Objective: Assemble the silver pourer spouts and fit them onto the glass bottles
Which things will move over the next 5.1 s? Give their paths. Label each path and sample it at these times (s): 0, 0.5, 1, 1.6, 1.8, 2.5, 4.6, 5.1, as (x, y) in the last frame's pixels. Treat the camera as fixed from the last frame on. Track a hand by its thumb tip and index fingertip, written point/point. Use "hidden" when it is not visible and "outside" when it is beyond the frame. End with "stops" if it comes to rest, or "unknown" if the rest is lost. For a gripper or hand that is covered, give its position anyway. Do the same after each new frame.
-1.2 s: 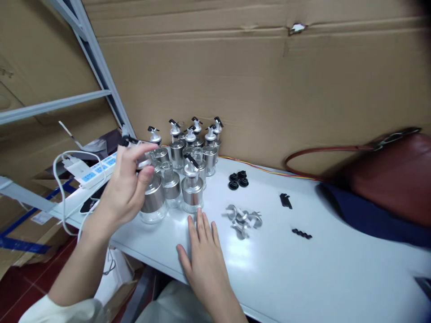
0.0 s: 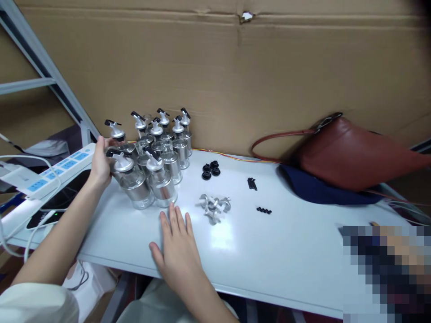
glass bottle with steel sleeve: (137, 188) (137, 188) (138, 220) (239, 249) (246, 248) (245, 250) hidden hidden
silver pourer spout: (123, 164) (123, 164) (118, 199) (259, 247) (270, 247) (264, 254) (259, 247) (260, 248)
black pourer lever: (116, 153) (116, 153) (107, 191) (271, 242) (285, 244) (280, 251) (266, 234) (267, 235)
left hand: (102, 134)/(120, 141) (126, 167)/(103, 155) (125, 197)/(133, 190) (276, 263)/(282, 244) (277, 274)/(282, 256) (271, 279)/(256, 256) unknown
right hand: (148, 242)/(161, 213) (153, 244)/(160, 213) (171, 259)/(175, 224) (255, 261)/(255, 207) (269, 254)/(249, 215) (256, 268)/(244, 235) (263, 235)/(251, 242) (264, 237)/(251, 241)

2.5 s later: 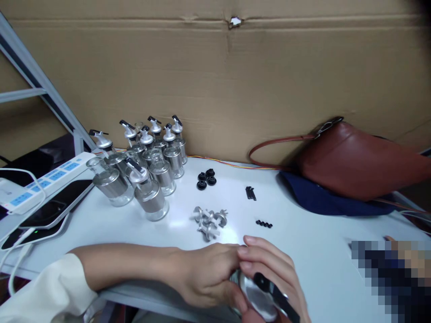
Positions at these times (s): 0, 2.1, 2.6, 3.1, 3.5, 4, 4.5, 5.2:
glass bottle with steel sleeve: (238, 282) hidden hidden (124, 198) stops
silver pourer spout: (257, 295) (256, 273) (257, 274) (244, 266) (240, 267) (240, 264) (237, 278) (239, 283)
black pourer lever: (276, 295) (263, 257) (264, 259) (255, 256) (248, 253) (251, 257) (248, 263) (248, 266)
black ribbed pourer stopper: hidden (254, 283) (254, 282) (238, 269) (235, 274) (232, 270) hidden hidden
right hand: (246, 317)/(233, 266) (260, 259)/(248, 265) (261, 261)/(247, 264) (249, 257)/(248, 270) (246, 258)/(251, 286) (244, 266)/(242, 236) (242, 270)/(231, 245) (243, 267)/(231, 255)

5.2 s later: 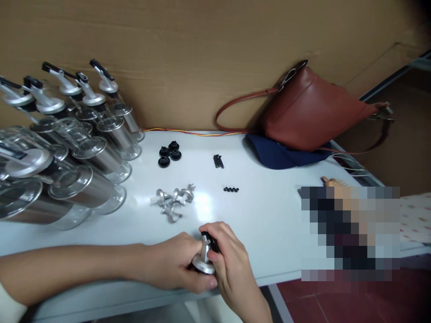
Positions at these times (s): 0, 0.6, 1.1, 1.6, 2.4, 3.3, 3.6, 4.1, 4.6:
silver pourer spout: (204, 259) (206, 260) (206, 264) (209, 274) (197, 277) (203, 273) (204, 262) (201, 244) (198, 234)
black pourer lever: (211, 241) (210, 240) (211, 242) (215, 250) (210, 268) (216, 253) (223, 218) (232, 157) (230, 161)
small black spout tip cap: hidden hidden hidden hidden hidden hidden (213, 243) (207, 224) (207, 217)
black ribbed pourer stopper: hidden hidden (202, 275) (202, 284) (187, 284) (193, 275) (194, 265) (191, 249) (188, 240)
left hand: (213, 284)/(200, 279) (217, 292)/(203, 286) (216, 299)/(203, 288) (211, 308)/(201, 291) (194, 310)/(187, 295) (213, 309)/(196, 286) (214, 296)/(212, 271) (213, 272)/(209, 250) (201, 253)/(197, 228)
right hand: (206, 243)/(195, 233) (215, 244)/(199, 233) (217, 248)/(200, 237) (221, 262)/(203, 239) (203, 303)/(203, 261) (226, 236)/(219, 264) (232, 217)/(224, 222) (238, 160)/(234, 159) (235, 166)/(229, 164)

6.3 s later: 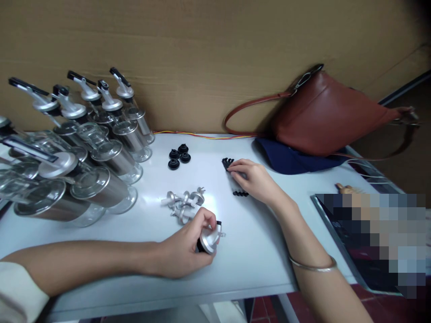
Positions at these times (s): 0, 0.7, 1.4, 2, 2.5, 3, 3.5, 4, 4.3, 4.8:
silver pourer spout: (210, 240) (210, 239) (210, 240) (210, 239) (210, 237) (217, 232) (211, 221) (212, 224) stops
small black spout tip cap: (219, 223) (219, 223) (219, 224) (219, 223) (215, 220) (222, 213) (227, 194) (233, 177) (228, 193) (224, 193)
black ribbed pourer stopper: (201, 245) (201, 245) (201, 245) (201, 244) (201, 242) (211, 239) (210, 230) (211, 235) stops
left hand: (211, 256)/(213, 232) (212, 259)/(213, 233) (212, 256)/(214, 234) (212, 258)/(213, 234) (222, 252)/(214, 231) (228, 248)/(227, 235) (219, 226)/(218, 226) (220, 235)/(219, 231) (221, 234)/(221, 229) (222, 238)/(221, 232)
right hand: (233, 171)/(224, 173) (234, 171)/(223, 167) (233, 172)/(225, 172) (235, 172)/(227, 171) (224, 188)/(232, 197) (221, 214)/(226, 218) (211, 200)/(221, 218) (231, 174)/(230, 178) (238, 174)/(239, 178) (224, 194)/(222, 195)

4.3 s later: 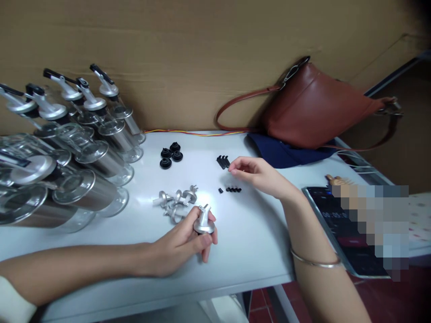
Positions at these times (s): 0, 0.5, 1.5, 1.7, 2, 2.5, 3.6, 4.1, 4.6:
silver pourer spout: (204, 223) (205, 224) (205, 224) (206, 225) (206, 225) (205, 226) (201, 231) (212, 241) (214, 250)
small black spout tip cap: (220, 190) (216, 191) (226, 188) (226, 188) (226, 188) (228, 188) hidden (229, 192) (229, 192)
black ribbed pourer stopper: (203, 233) (202, 235) (202, 235) (203, 236) (203, 236) (202, 236) (193, 246) (201, 251) (204, 261)
left hand: (211, 232)/(213, 226) (213, 235)/(212, 229) (213, 235)/(212, 229) (213, 235)/(213, 229) (213, 236)/(213, 231) (214, 238)/(213, 231) (211, 246)/(205, 233) (219, 261)/(215, 235) (218, 270)/(209, 242)
right hand: (228, 171)/(230, 175) (216, 191)/(214, 192) (246, 191)/(235, 188) (244, 193)/(233, 191) (248, 193)/(223, 186) (240, 194)/(225, 190) (209, 222)/(208, 228) (214, 234)/(217, 250) (221, 238)/(212, 239)

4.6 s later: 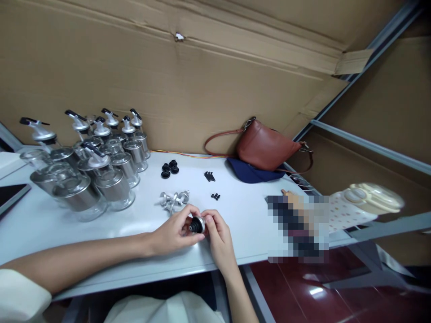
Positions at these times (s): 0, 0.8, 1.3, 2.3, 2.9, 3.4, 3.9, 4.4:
silver pourer spout: (202, 225) (198, 233) (205, 230) (224, 212) (195, 217) (197, 210) (186, 204) (186, 207)
black ribbed pourer stopper: (195, 225) (192, 227) (198, 220) hidden (175, 177) (176, 177) (179, 175) (179, 175)
left hand: (204, 236)/(198, 221) (192, 224)/(185, 233) (199, 219)/(188, 235) unknown
right hand: (207, 214)/(200, 221) (199, 235)/(198, 245) (212, 236)/(206, 236) (223, 213)/(215, 233) (203, 218)/(196, 211) (201, 221)/(197, 208) (192, 229)/(185, 209) (189, 233)/(187, 208)

